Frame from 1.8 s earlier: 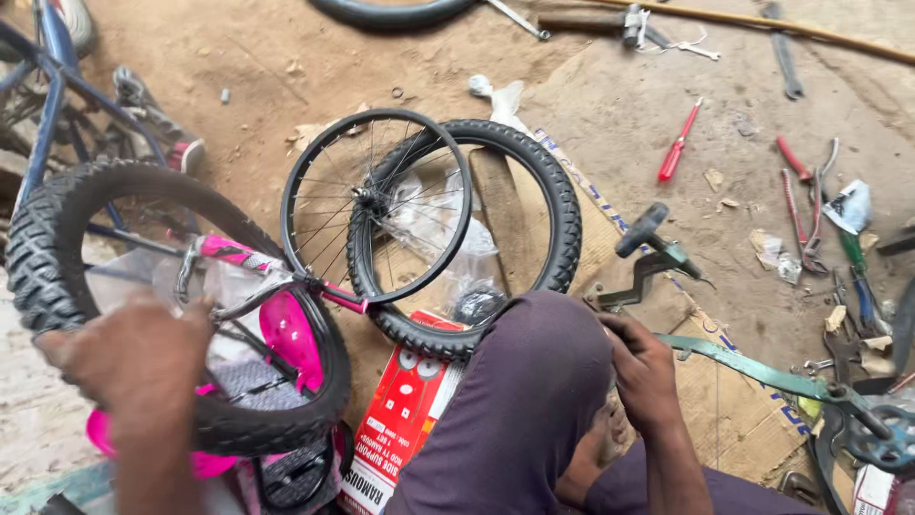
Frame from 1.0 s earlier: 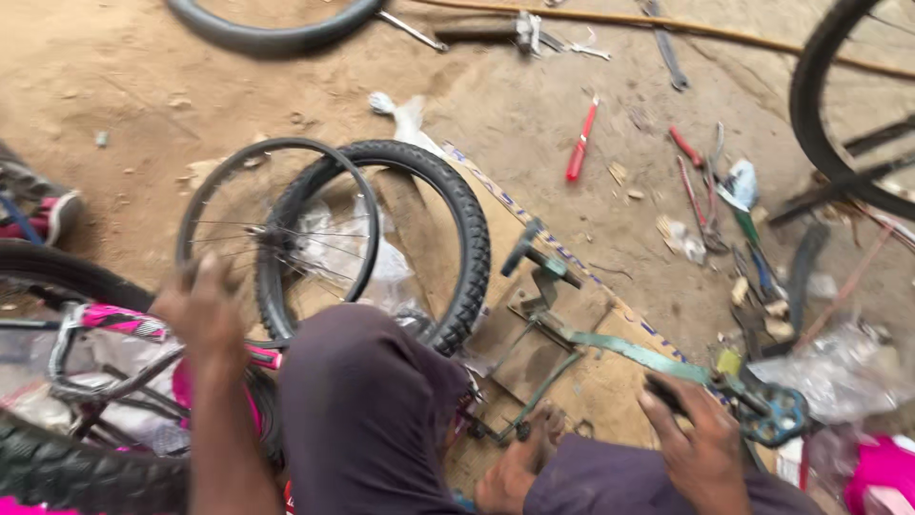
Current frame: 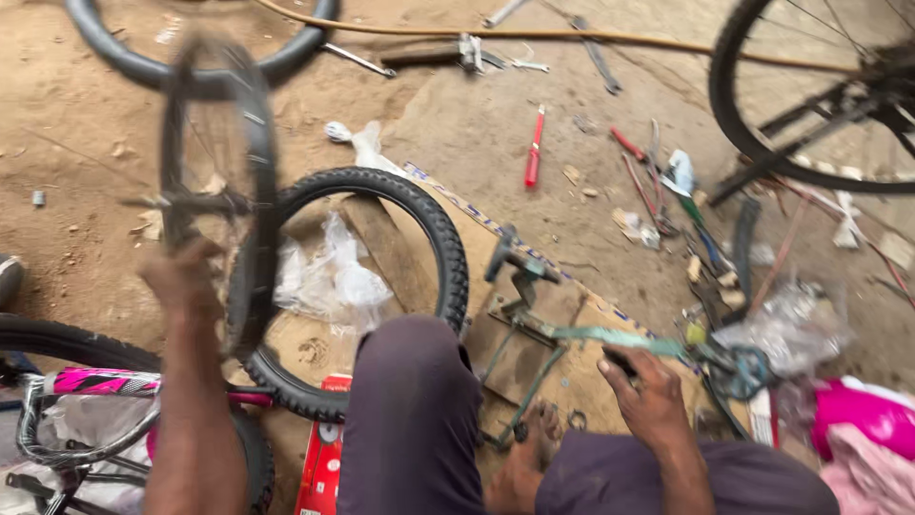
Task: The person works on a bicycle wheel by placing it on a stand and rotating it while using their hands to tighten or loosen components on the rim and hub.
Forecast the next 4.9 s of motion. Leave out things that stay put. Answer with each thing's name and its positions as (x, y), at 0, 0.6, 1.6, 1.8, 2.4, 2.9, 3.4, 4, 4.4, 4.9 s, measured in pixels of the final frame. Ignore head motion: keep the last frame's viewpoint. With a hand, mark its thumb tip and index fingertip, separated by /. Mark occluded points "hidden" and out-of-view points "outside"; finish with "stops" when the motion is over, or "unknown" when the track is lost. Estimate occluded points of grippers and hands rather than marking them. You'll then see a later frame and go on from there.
black spoked bicycle wheel: (214, 203) (629, 259) (575, 285) (578, 282) (551, 284) (566, 286) (563, 282) (547, 272) (563, 280) (557, 278)
green metal truing stand: (579, 333) (631, 340) (602, 325) (603, 324) (585, 328) (571, 325) (574, 323) (572, 321) (579, 322) (564, 321)
left hand: (210, 238)/(203, 228) (555, 310)/(573, 276) (556, 334)/(565, 308) (560, 335)/(567, 317) (519, 309)/(524, 326) (545, 313)/(546, 308) (536, 309)/(538, 321) (521, 307)/(517, 328) (541, 321)/(534, 324) (536, 315)/(538, 324)
right hand: (605, 365)/(610, 346) (687, 381)/(690, 337) (729, 341)/(711, 317) (729, 341)/(718, 318) (719, 372)/(720, 334) (729, 356)/(704, 330) (741, 349)/(689, 338) (746, 341)/(687, 330) (731, 377)/(720, 328) (743, 345)/(695, 328)

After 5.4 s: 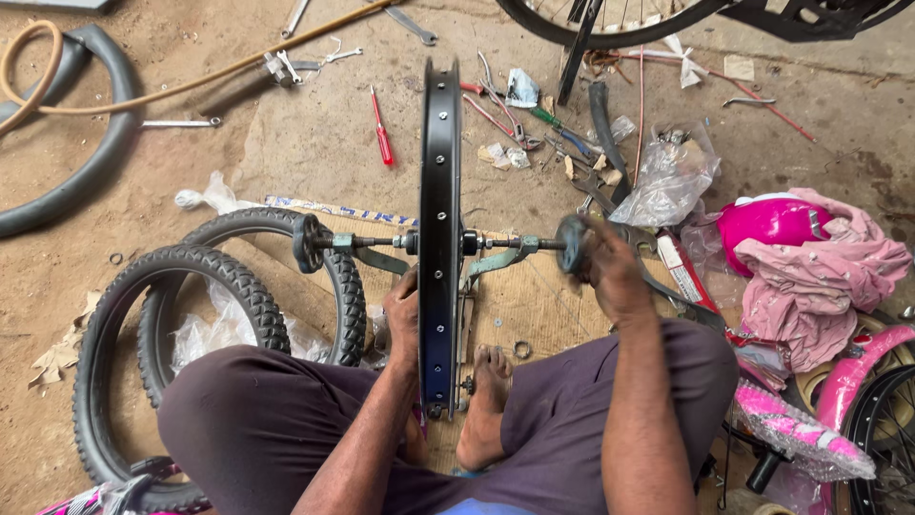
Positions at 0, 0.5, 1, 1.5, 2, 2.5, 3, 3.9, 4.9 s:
ring-shaped metal spoke key: (522, 349) (522, 349) (522, 349) (522, 349) (522, 349) (522, 349) (522, 349) (505, 320) (487, 302)
left hand: (443, 292)/(445, 280) (440, 284)/(443, 271) (391, 275)/(387, 259) (415, 231)/(425, 212) (268, 191)/(268, 199) (324, 220)/(314, 202) (310, 236)/(291, 214) (425, 435)/(425, 404) (427, 419)/(424, 395)
right hand: (587, 239)/(576, 219) (593, 223)/(565, 215) (590, 238)/(572, 220) (548, 243)/(557, 228) (546, 232)/(549, 221) (534, 214)/(528, 230) (527, 228)/(522, 235) (504, 324)/(498, 310) (494, 295)/(490, 289)

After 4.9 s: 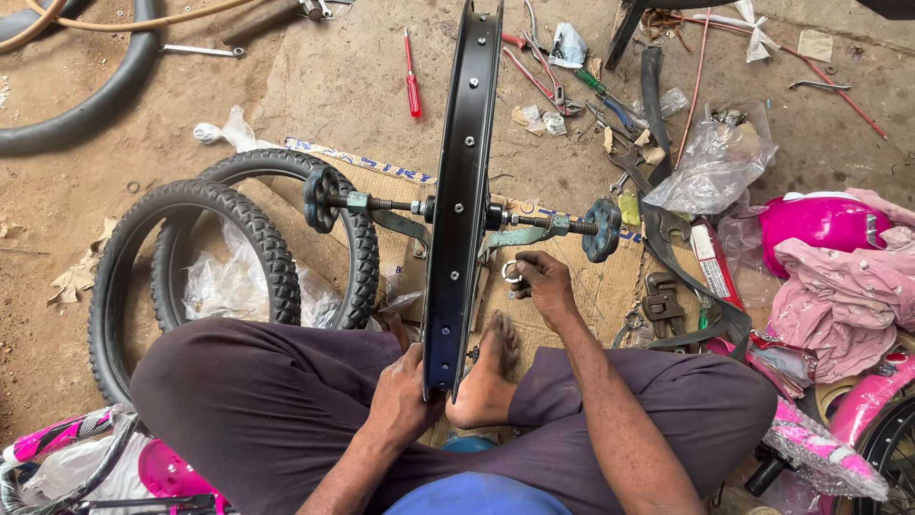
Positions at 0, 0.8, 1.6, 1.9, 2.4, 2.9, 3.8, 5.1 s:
black spoked bicycle wheel: (460, 209) (475, 208) (479, 214) (481, 214) (482, 214) (483, 215) (471, 213) (435, 206)
green metal truing stand: (489, 243) (508, 238) (509, 243) (510, 242) (511, 241) (512, 241) (498, 242) (485, 239)
ring-shaped metal spoke key: (512, 270) hidden hidden hidden hidden hidden hidden (467, 319)
left hand: (441, 382)/(441, 359) (441, 163)/(453, 105) (419, 365)/(419, 352) (438, 396)/(441, 359) (443, 393)/(444, 357) (442, 393)/(440, 356) (444, 385)/(437, 362) (448, 287)/(440, 304)
right hand: (520, 264)/(516, 257) (488, 250)/(498, 236) (495, 250)/(500, 242) (491, 252)/(501, 245) (488, 254)/(500, 248) (494, 252)/(501, 251) (483, 257)/(496, 245) (468, 316)/(461, 304)

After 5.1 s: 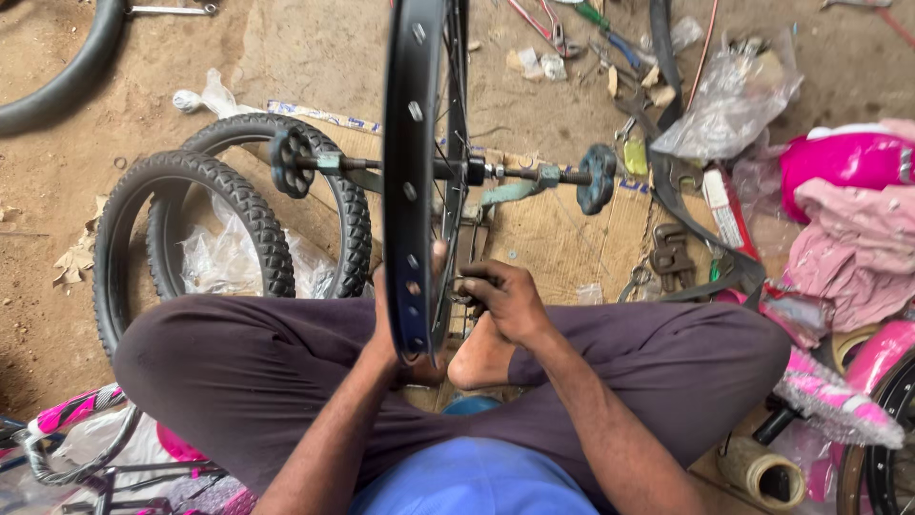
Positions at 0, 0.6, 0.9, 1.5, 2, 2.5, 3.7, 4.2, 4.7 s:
black spoked bicycle wheel: (425, 169) (403, 174) (405, 169) (418, 169) stops
ring-shaped metal spoke key: (466, 286) (482, 278) (465, 282) (443, 272) (449, 272) (447, 271) (450, 282) stops
left hand: (442, 254)/(435, 272) (431, 283)/(432, 245) (417, 307)/(409, 268) (425, 298)/(425, 280) (439, 285)/(442, 291) (426, 284)/(434, 283) (435, 302)/(433, 298) (444, 293)/(441, 292) (433, 291)/(414, 301)
right hand: (466, 283)/(460, 271) (480, 285)/(469, 264) (465, 277)/(457, 254) (443, 274)/(440, 272) (448, 278)/(444, 265) (448, 277)/(448, 265) (445, 296)/(442, 282) (451, 294)/(445, 287) (451, 290)/(453, 272)

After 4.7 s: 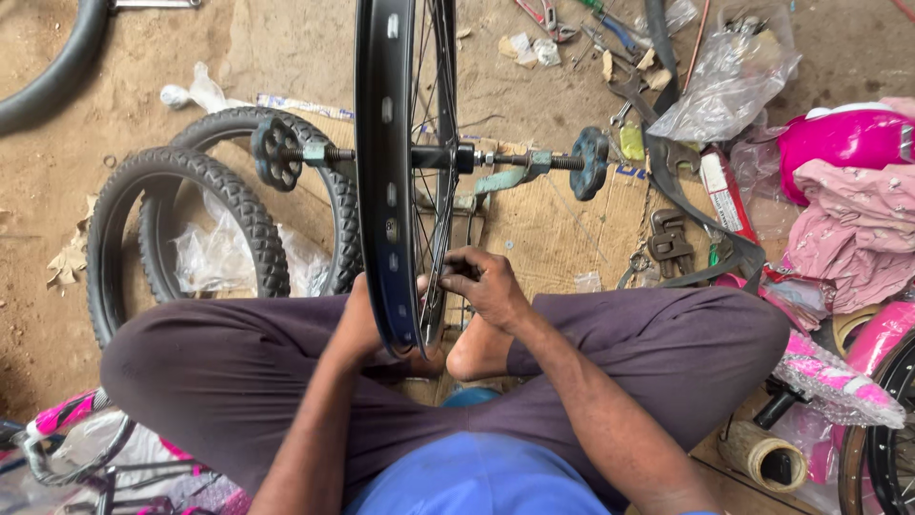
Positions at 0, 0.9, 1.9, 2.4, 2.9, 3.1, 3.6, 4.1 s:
black spoked bicycle wheel: (405, 156) (399, 156) (422, 160) (419, 162) (440, 168) (421, 162) (414, 163) (426, 157)
ring-shaped metal spoke key: (448, 272) (454, 268) (449, 282) (442, 279) (462, 298) (450, 287) (444, 284) (452, 279)
left hand: (422, 281)/(404, 291) (420, 298)/(410, 290) (419, 292)/(413, 283) (384, 318)/(420, 289) (436, 303)/(431, 291) (438, 286)/(430, 286) (436, 296)/(431, 303) (440, 311)/(428, 306)
right hand: (441, 280)/(443, 262) (461, 274)/(453, 256) (438, 291)/(428, 280) (436, 284)/(435, 274) (456, 303)/(452, 291) (448, 296)/(444, 275) (445, 290)/(433, 272) (438, 296)/(444, 285)

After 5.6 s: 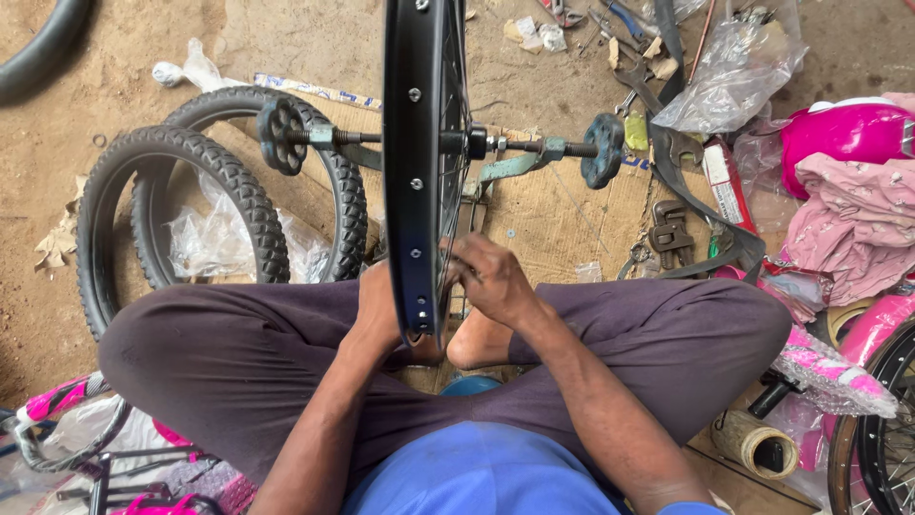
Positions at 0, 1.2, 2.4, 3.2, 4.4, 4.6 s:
black spoked bicycle wheel: (425, 143) (433, 153) (474, 162) stops
green metal truing stand: (479, 175) (479, 175) (497, 182) stops
ring-shaped metal spoke key: (452, 257) (468, 246) hidden hidden hidden hidden
left hand: (440, 278)/(420, 285) outside (354, 292)/(366, 303) (388, 305)/(393, 316) (438, 350)/(430, 304) (438, 352)/(431, 307)
right hand: (449, 264)/(438, 243) (470, 247)/(466, 234) (481, 199)/(491, 192) (479, 199)/(492, 199) stops

